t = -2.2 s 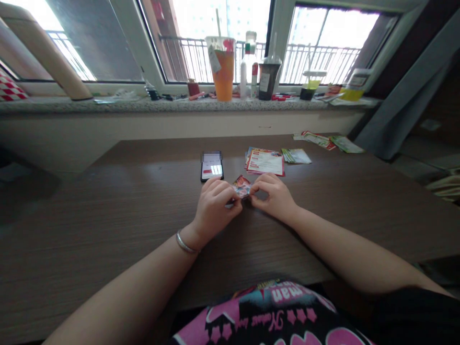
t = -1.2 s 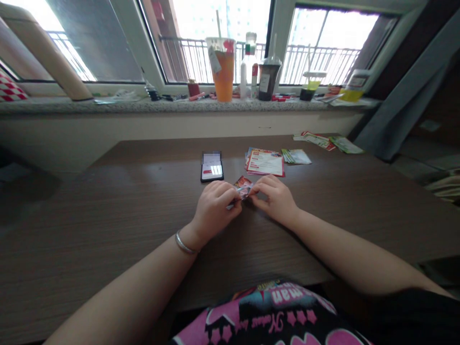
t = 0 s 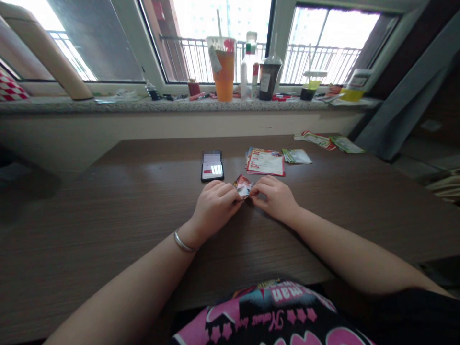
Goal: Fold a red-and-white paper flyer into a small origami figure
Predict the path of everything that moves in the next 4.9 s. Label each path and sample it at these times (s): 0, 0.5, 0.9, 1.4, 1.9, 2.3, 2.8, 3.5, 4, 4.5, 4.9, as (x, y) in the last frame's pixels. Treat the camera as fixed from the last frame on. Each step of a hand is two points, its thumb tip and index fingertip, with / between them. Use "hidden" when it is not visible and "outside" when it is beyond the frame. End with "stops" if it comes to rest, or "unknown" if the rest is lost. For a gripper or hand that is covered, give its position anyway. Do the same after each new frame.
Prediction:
left hand: (241, 199)/(237, 203) (243, 200)/(239, 204) (243, 201)/(241, 201) (228, 188)/(228, 187) (229, 184)/(227, 187) (227, 190)/(226, 186) (231, 189)/(231, 187) (230, 196)/(230, 190) (238, 210)/(241, 211) (243, 214)/(251, 216) (245, 218)/(254, 217)
right hand: (253, 195)/(253, 197) (253, 195)/(250, 195) (254, 196)/(251, 198) (258, 193)/(259, 195) (255, 196)/(254, 198) (255, 191)/(252, 189) (255, 194)/(254, 194) (254, 207)/(251, 208) (255, 203)/(250, 204) (254, 200)/(252, 199) (254, 194)/(253, 192)

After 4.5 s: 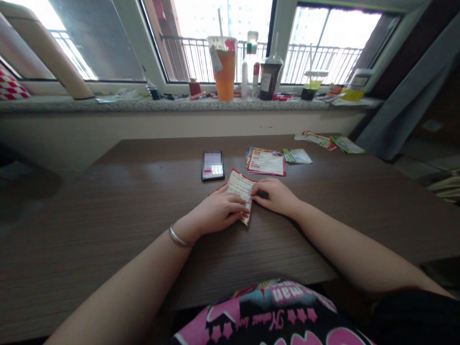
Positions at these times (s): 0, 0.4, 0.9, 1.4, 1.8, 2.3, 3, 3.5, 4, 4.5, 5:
left hand: (243, 213)/(251, 215) (245, 217)/(254, 216) (245, 223)/(258, 214) (247, 227)/(259, 213) (246, 229)/(258, 210) (246, 229)/(256, 210) (245, 228)/(253, 206) (245, 228)/(253, 206) (245, 227)/(253, 206) (242, 217)/(250, 194) (241, 211)/(249, 180)
right hand: (254, 199)/(253, 198) (255, 193)/(254, 191) (255, 188)/(256, 185) (256, 186)/(257, 186) (256, 187)/(258, 187) (257, 186)/(259, 187) (257, 187)/(261, 188) (257, 192)/(257, 187) (256, 193)/(260, 194) (257, 188)/(262, 189) (254, 193)/(255, 194)

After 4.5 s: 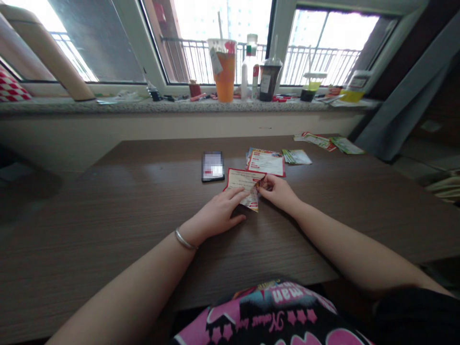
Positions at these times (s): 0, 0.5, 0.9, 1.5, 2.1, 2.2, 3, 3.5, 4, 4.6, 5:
red-and-white paper flyer: (245, 187) (245, 194) (242, 194) (241, 192) (241, 190) (241, 190) (240, 191) (238, 193) (243, 189) stops
left hand: (243, 218)/(251, 194) (242, 211)/(249, 180) (243, 208)/(243, 173) (242, 202)/(242, 173) (241, 203)/(240, 169) (241, 201)/(238, 168) (239, 197)/(245, 181) (244, 195)/(244, 188) (243, 193)/(245, 192) stops
right hand: (257, 189)/(262, 190) (254, 194)/(255, 195) (255, 195)/(252, 195) (254, 193)/(252, 191) (255, 191)/(253, 190) (255, 191)/(253, 190) (251, 195)/(251, 194) stops

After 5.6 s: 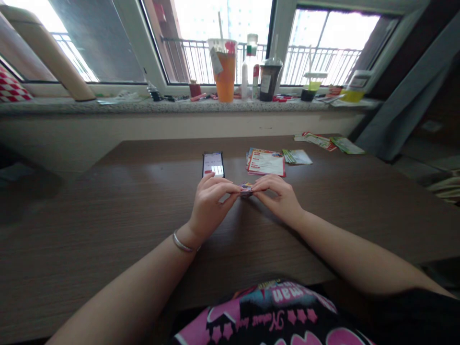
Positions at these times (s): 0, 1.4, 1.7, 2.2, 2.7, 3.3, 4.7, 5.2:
left hand: (240, 192)/(241, 192) (243, 196)/(242, 198) (244, 197)/(242, 200) (244, 198)/(240, 203) (244, 198)/(240, 202) (243, 198)/(240, 199) (240, 197)/(242, 194) (241, 200)/(243, 195)

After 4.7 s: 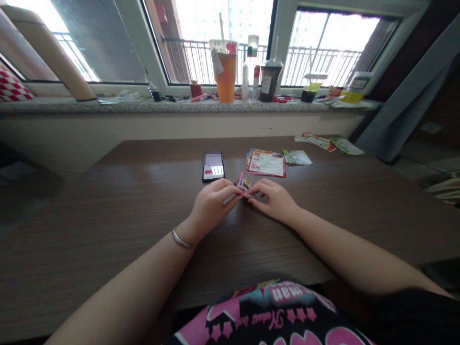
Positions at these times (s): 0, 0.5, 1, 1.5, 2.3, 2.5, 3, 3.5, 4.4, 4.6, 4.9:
left hand: (240, 197)/(242, 194) (241, 200)/(243, 195) (244, 206)/(245, 207) (243, 210)/(245, 211) (243, 205)/(244, 201) (241, 205)/(242, 200) (243, 211)/(246, 205) (244, 220)/(248, 201) (246, 222)/(252, 203) (247, 222)/(253, 205) (244, 213)/(251, 206)
right hand: (250, 200)/(248, 196) (253, 197)/(253, 194) (262, 190)/(258, 174) (261, 187)/(260, 185) (259, 190)/(263, 190) (257, 192)/(260, 192) (255, 195)/(256, 189) (256, 197)/(251, 184) (258, 194)/(258, 193) (257, 196)/(259, 196) (255, 195)/(254, 197)

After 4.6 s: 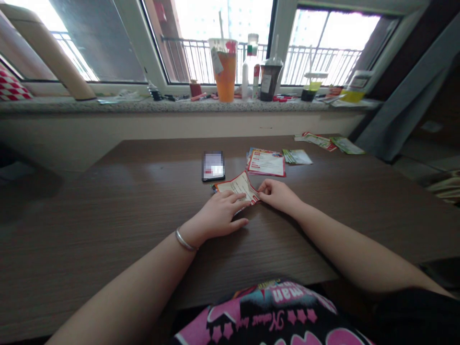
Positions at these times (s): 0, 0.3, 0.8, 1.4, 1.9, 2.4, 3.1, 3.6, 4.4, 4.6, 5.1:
left hand: (248, 221)/(254, 204) (245, 212)/(252, 205) (240, 206)/(246, 206) (240, 204)/(240, 197) (243, 209)/(233, 169) (245, 218)/(236, 176) (247, 213)/(238, 172) (247, 212)/(241, 174) (242, 199)/(242, 177) (242, 199)/(243, 181) (243, 195)/(241, 185)
right hand: (258, 195)/(260, 195) (255, 194)/(254, 196) (254, 201)/(247, 195) (249, 203)/(246, 196) (249, 205)/(246, 199) (248, 210)/(244, 203) (251, 199)/(248, 198) (252, 197)/(250, 196) (249, 196)/(248, 193) (249, 195)/(249, 193) (252, 194)/(252, 195)

